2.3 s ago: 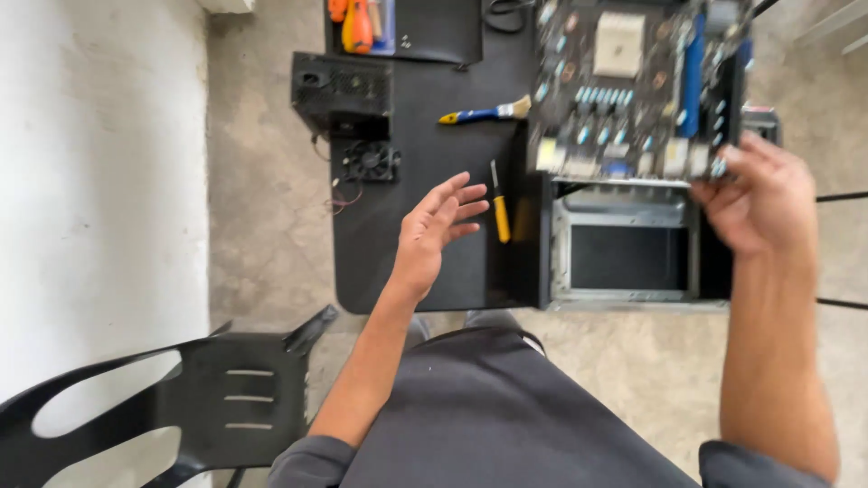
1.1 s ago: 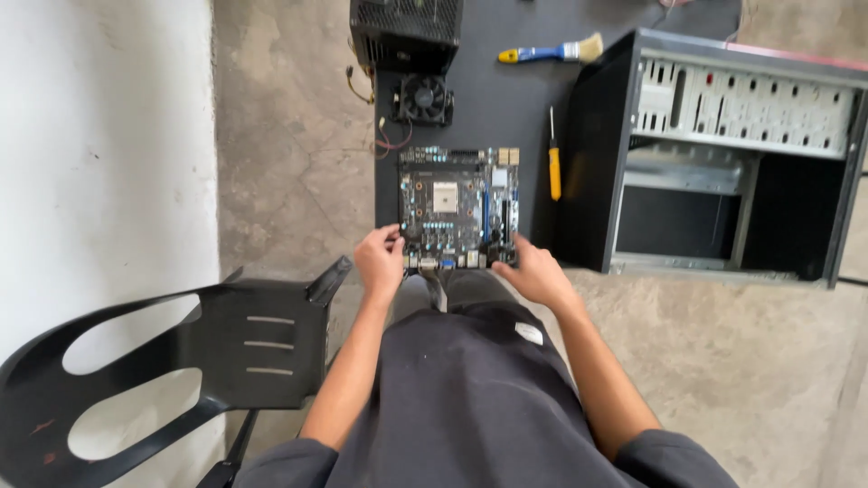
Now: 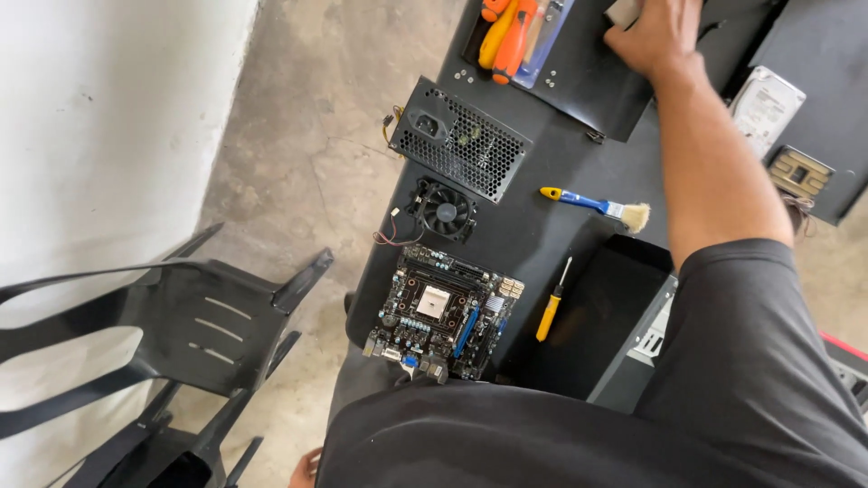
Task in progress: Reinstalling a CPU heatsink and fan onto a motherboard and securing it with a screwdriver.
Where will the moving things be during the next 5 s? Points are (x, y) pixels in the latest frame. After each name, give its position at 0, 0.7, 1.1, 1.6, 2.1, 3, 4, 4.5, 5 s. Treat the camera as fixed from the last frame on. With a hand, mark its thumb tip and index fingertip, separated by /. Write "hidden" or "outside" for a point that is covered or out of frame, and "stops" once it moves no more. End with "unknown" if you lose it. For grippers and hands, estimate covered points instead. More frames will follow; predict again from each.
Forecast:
square silver CPU chip: hidden (501, 348) (487, 384) (485, 378) (484, 380) (436, 297) stops
left hand: (316, 443)/(313, 435) (442, 308)/(445, 297) (441, 303)/(449, 284) (443, 309)/(449, 284) (462, 293)/(442, 280) (408, 287)/(421, 274) (424, 302)/(428, 285) stops

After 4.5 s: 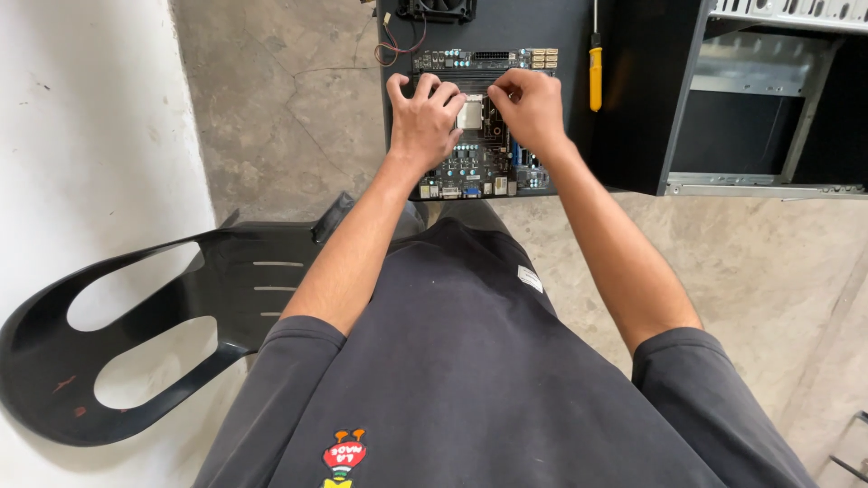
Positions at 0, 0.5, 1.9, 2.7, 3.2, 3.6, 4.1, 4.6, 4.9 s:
black CPU heatsink fan: (437, 7) (437, 7) (445, 5) (475, 118) stops
left hand: (459, 129)/(458, 100) (456, 132)/(458, 98) outside/(413, 4) (460, 129)/(435, 104) (460, 122)/(434, 101) (447, 104)/(437, 99) (440, 131)/(440, 101) (437, 135)/(441, 92) (437, 137)/(441, 91)
right hand: (490, 90)/(492, 96) (482, 130)/(495, 122) outside (496, 115)/(508, 101) (497, 109)/(509, 85) (507, 111)/(513, 70) (512, 131)/(508, 89) stops

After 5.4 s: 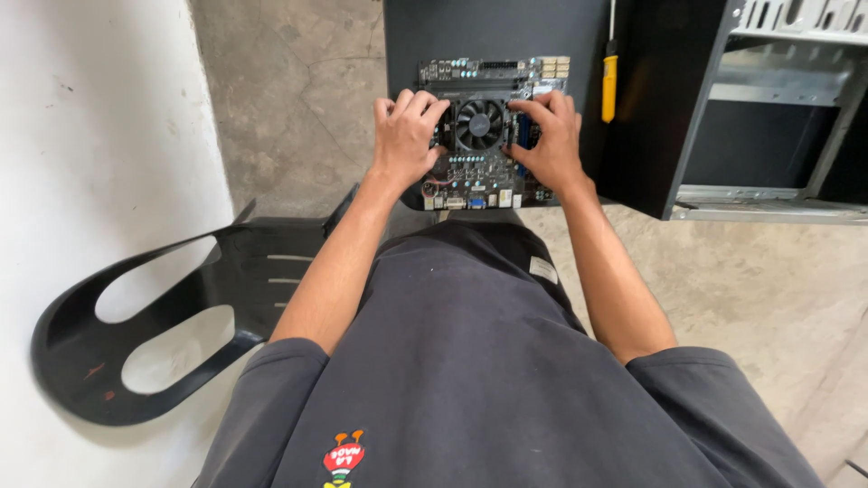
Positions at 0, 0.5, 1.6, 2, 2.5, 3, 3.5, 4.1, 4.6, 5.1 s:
black motherboard: (492, 133) (492, 133) (492, 133) (492, 133) (492, 133) (492, 133) (492, 132) (492, 136) (488, 153) (494, 176)
square silver CPU chip: (472, 133) (472, 133) (472, 133) (472, 133) (472, 133) (472, 133) (472, 133) (472, 133) (471, 148) (461, 179)
black CPU heatsink fan: (479, 125) (475, 129) (447, 3) outside stops
dark metal cooler backplate: hidden hidden hidden hidden outside outside outside (563, 153) (585, 152) (639, 120)
left hand: (440, 154)/(444, 108) (443, 158)/(442, 113) (416, 43)/outside (396, 29)/outside (391, 184)/(380, 173) (442, 215)/(432, 205) (429, 150)/(415, 137) (433, 146)/(421, 125) (415, 169)/(412, 143) (399, 201)/(394, 173)
right hand: (504, 154)/(509, 112) (503, 155)/(509, 114) (466, 39)/outside (506, 45)/outside outside outside outside (578, 156)/(580, 147) (597, 155)/(602, 144) (629, 128)/(637, 122)

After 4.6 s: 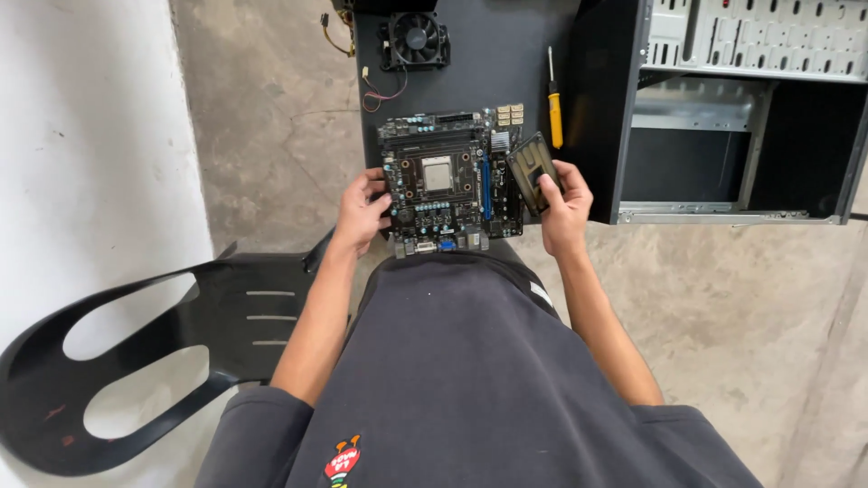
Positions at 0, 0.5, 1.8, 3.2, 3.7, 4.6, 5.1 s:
black motherboard: (453, 180) (459, 198) (485, 205) (456, 193) (394, 180) (446, 158) (447, 164)
square silver CPU chip: (437, 175) (427, 199) (448, 210) (431, 187) (372, 174) (428, 154) (428, 154)
dark metal cooler backplate: (534, 172) (570, 138) hidden hidden hidden hidden hidden
left hand: (387, 196)/(384, 173) (372, 221)/(367, 197) (383, 222)/(389, 192) (380, 199)/(393, 180) (336, 184)/(341, 176) (388, 162)/(358, 147) (350, 71)/(347, 62)
right hand: (545, 174)/(548, 165) (563, 145)/(568, 140) (523, 162)/(485, 152) (530, 150)/(477, 161) (463, 143)/(459, 150) (496, 145)/(508, 125) (472, 89)/(474, 70)

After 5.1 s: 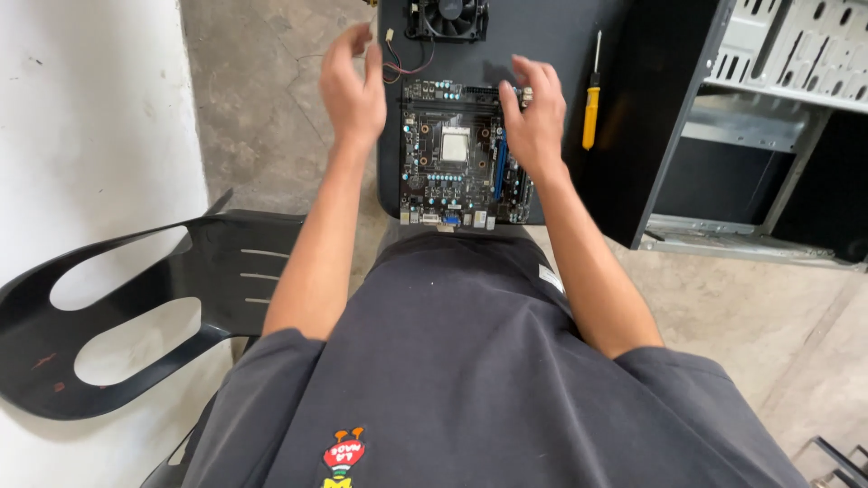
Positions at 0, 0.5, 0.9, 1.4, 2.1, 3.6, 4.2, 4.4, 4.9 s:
black CPU heatsink fan: (449, 14) (452, 24) (436, 160) (411, 124) (415, 123) (460, 154) stops
yellow-handled screwdriver: (593, 95) (593, 95) (593, 95) (593, 95) (593, 95) (593, 95) (582, 93) (589, 113) (621, 173)
left hand: (374, 47)/(372, 33) (424, 4)/(422, 22) (396, 138)/(393, 133) (370, 117)/(362, 98) (368, 132)/(365, 108) (406, 166)/(415, 127) (475, 87)/(496, 65) (570, 8)/outside outside
right hand: (509, 82)/(515, 60) (486, 4)/(483, 11) (466, 147)/(469, 131) (438, 116)/(440, 99) (438, 105)/(444, 90) (506, 161)/(502, 115) (560, 133)/(571, 112) (569, 142)/(575, 123) (607, 208)/(610, 193)

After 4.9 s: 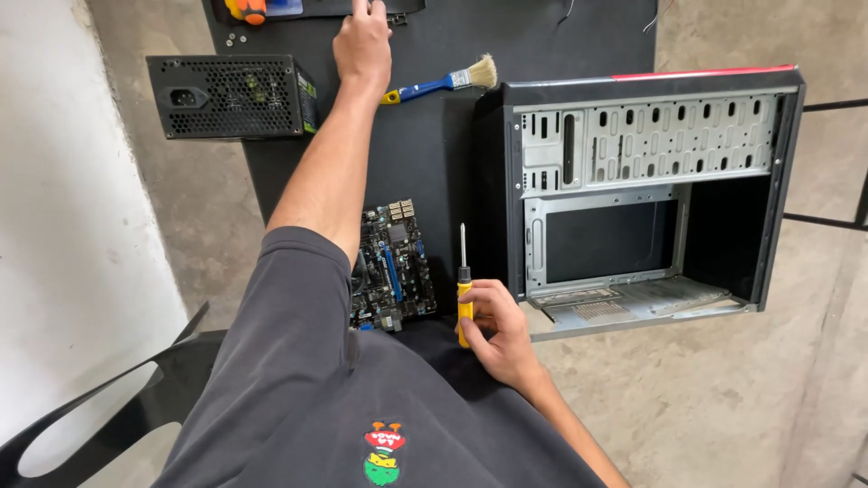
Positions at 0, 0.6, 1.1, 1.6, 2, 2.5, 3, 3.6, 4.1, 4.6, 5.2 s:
yellow-handled screwdriver: (464, 287) (479, 280) (486, 254) (297, 397) (220, 446) (246, 399) (303, 275) (310, 261) (307, 260) (312, 259) hidden
small screw: hidden hidden (403, 200) (217, 345) (202, 366) (226, 352) (295, 267) hidden hidden hidden hidden
left hand: (380, 29)/(378, 22) (376, 26)/(385, 23) (391, 197)/(401, 194) (210, 348)/(222, 338) (193, 369)/(205, 362) (224, 355)/(231, 353) (294, 265)/(298, 268) (311, 257)/(315, 265) (302, 260)/(308, 261) (325, 289)/(291, 243) (324, 285)/(291, 241)
right hand: (464, 317)/(462, 305) (485, 307)/(482, 294) (493, 267)/(490, 252) (319, 412)/(295, 413) (240, 462)/(218, 463) (256, 412)/(245, 405) (300, 277)/(307, 271) (319, 257)/(323, 259) (310, 256)/(316, 254) (321, 257)/(315, 253) (306, 272)/(327, 255)

